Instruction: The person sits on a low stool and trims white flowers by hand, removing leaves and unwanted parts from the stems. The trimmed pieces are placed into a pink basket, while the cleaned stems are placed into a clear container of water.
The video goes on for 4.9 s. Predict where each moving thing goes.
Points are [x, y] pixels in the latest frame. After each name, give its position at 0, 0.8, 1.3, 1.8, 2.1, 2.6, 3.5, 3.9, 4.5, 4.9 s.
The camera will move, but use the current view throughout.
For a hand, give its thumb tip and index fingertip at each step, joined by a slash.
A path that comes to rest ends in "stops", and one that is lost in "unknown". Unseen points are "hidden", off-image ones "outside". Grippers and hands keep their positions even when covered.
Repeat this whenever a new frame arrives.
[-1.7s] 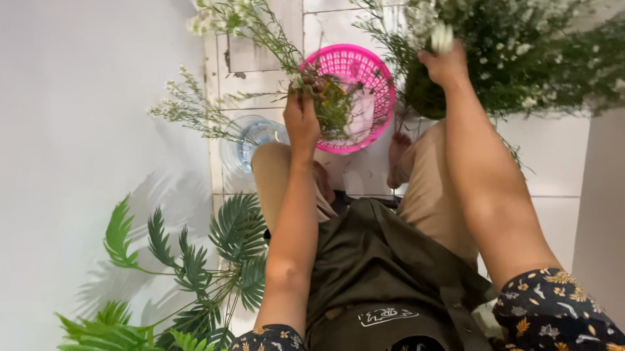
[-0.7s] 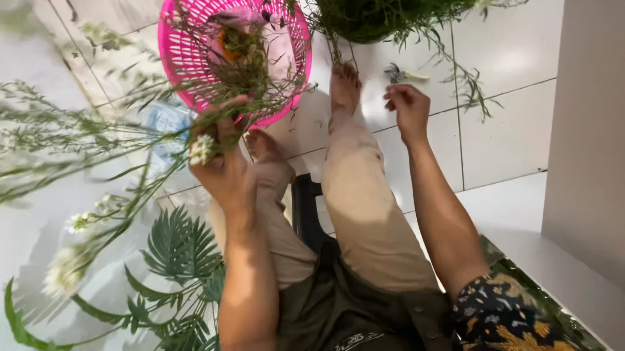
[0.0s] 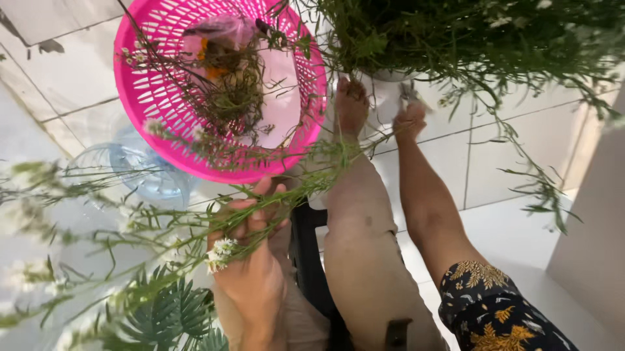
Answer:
white flower stem: [190, 234] [142, 299] [95, 252] outside outside outside [8, 110] [0, 253] outside [46, 225]
cream-handled pruning shears: [410, 98] outside outside hidden hidden hidden hidden hidden hidden hidden
left hand: [255, 208]/[255, 208] [250, 262]/[235, 244] [222, 247]/[221, 224] outside outside outside [106, 213]/[115, 178] [102, 307]/[99, 277] outside [117, 275]/[100, 252]
right hand: [403, 114]/[403, 117] outside outside unknown

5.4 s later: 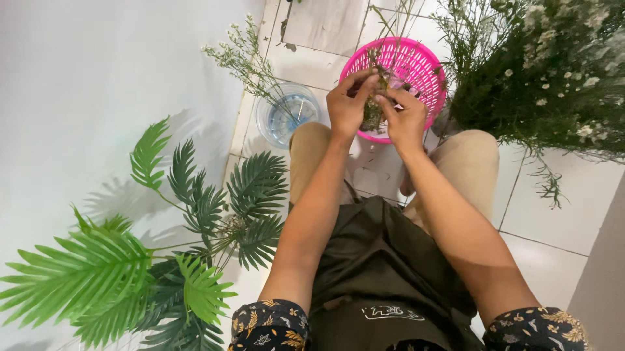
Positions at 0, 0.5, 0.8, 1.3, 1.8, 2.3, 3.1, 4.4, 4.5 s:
white flower stem: [393, 54] [390, 50] [390, 48] [348, 62] [408, 68] [347, 45] [356, 54] [347, 53] [343, 52]
left hand: [376, 76]/[373, 69] [388, 84]/[391, 75] [387, 86]/[390, 77] [354, 82]/[356, 77] [398, 75]/[406, 73] [351, 63]/[358, 61] [357, 79]/[360, 77] [350, 75]/[355, 73] [345, 74]/[348, 70]
right hand: [378, 94]/[380, 90] [380, 99]/[383, 97] [381, 100]/[384, 98] [404, 82]/[406, 82] [399, 95]/[402, 95] [384, 107]/[403, 120] [393, 104]/[384, 80] [369, 111]/[369, 113] [383, 100]/[385, 105]

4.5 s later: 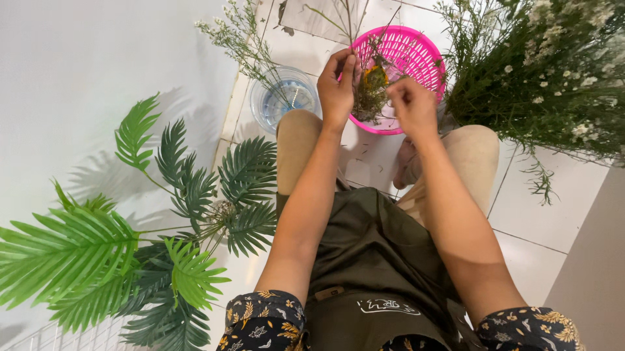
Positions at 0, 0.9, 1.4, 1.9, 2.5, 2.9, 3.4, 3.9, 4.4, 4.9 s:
white flower stem: [350, 34] [382, 42] [407, 43] [401, 45] [411, 49] [408, 51] [397, 53] [405, 54] [383, 50] [400, 54]
left hand: [351, 58]/[354, 54] [380, 72]/[384, 67] [391, 84]/[394, 78] [388, 76]/[386, 72] [380, 76]/[378, 79] [387, 75]/[394, 55] [392, 76]/[394, 74] [391, 82]/[394, 74] [383, 74]/[386, 73] [395, 84]/[394, 81]
right hand: [387, 88]/[389, 94] [401, 78]/[406, 76] [395, 75]/[394, 73] [389, 83]/[386, 83] [403, 76]/[400, 75] [394, 83]/[392, 81] [408, 72]/[408, 70] [399, 73]/[396, 68] [406, 85]/[405, 79] [401, 50]/[407, 40]

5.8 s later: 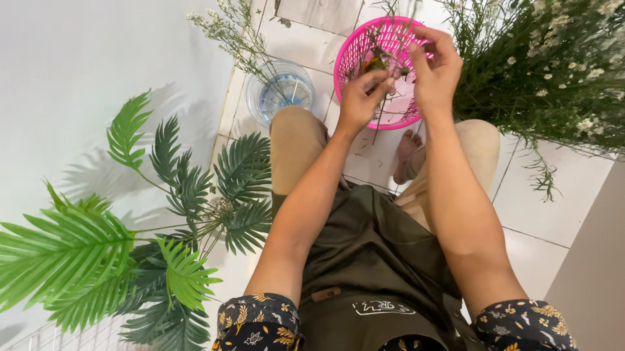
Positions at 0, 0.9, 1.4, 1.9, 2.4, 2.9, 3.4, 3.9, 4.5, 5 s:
white flower stem: [395, 51] [413, 54] [418, 55] [408, 56] [387, 50] [404, 55] [397, 48] stops
left hand: [394, 81]/[396, 74] [401, 88]/[403, 84] [401, 90]/[403, 86] [397, 83]/[399, 83] [386, 74]/[389, 68] [396, 84]/[397, 78] stops
right hand: [412, 45]/[414, 32] [430, 34]/[437, 28] [438, 30]/[440, 14] [423, 47]/[420, 48] [403, 78]/[405, 73] [405, 38]/[420, 16] [398, 57]/[398, 61] [418, 42]/[421, 37] [411, 55]/[408, 58] [406, 55]/[405, 54]

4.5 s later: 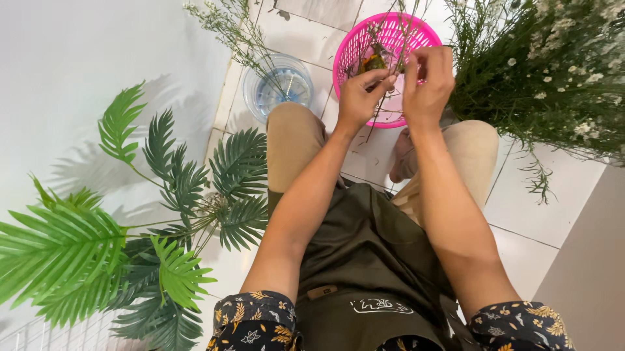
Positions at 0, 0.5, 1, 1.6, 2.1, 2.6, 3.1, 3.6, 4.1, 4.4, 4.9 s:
white flower stem: [402, 51] [404, 49] [399, 49] [409, 50] [381, 49] [393, 57] [420, 54] [390, 50] [382, 53] [380, 50] [390, 54]
left hand: [394, 79]/[396, 74] [395, 81]/[396, 76] [392, 78]/[394, 71] [392, 74]/[389, 67] [374, 61]/[373, 50] [385, 71]/[385, 66] [374, 73]/[375, 52] [391, 70]/[386, 53] [379, 67]/[380, 58] [381, 67]/[378, 57] [385, 78]/[384, 69]
right hand: [415, 55]/[412, 57] [409, 54]/[409, 53] [404, 68]/[404, 67] [406, 61]/[408, 64] [380, 80]/[380, 83] [390, 75]/[391, 75] [414, 64]/[415, 67] [387, 77]/[387, 85] [378, 88]/[382, 85] [386, 79]/[393, 80] [410, 58]/[415, 64]

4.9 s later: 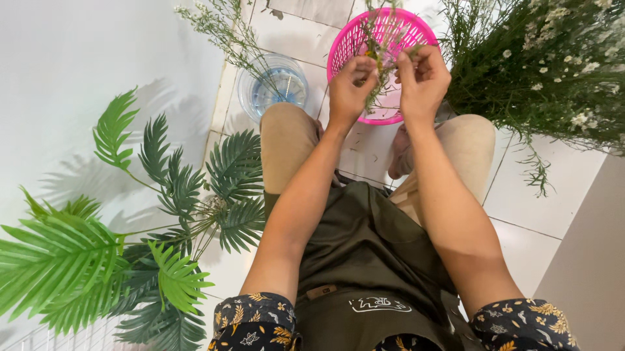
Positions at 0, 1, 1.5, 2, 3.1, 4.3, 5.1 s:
white flower stem: [382, 49] [398, 48] [394, 47] [370, 42] [368, 49] [398, 54] [392, 51]
left hand: [378, 73]/[376, 64] [384, 73]/[383, 61] [382, 73]/[382, 62] [364, 62]/[364, 50] [364, 70]/[367, 63] [394, 88]/[391, 87] [390, 82]/[386, 83]
right hand: [401, 53]/[406, 59] [402, 52]/[403, 40] [397, 57]/[396, 59] [410, 56]/[410, 60] [377, 72]/[379, 73] [423, 22]/[432, 17] [406, 38]/[408, 40]

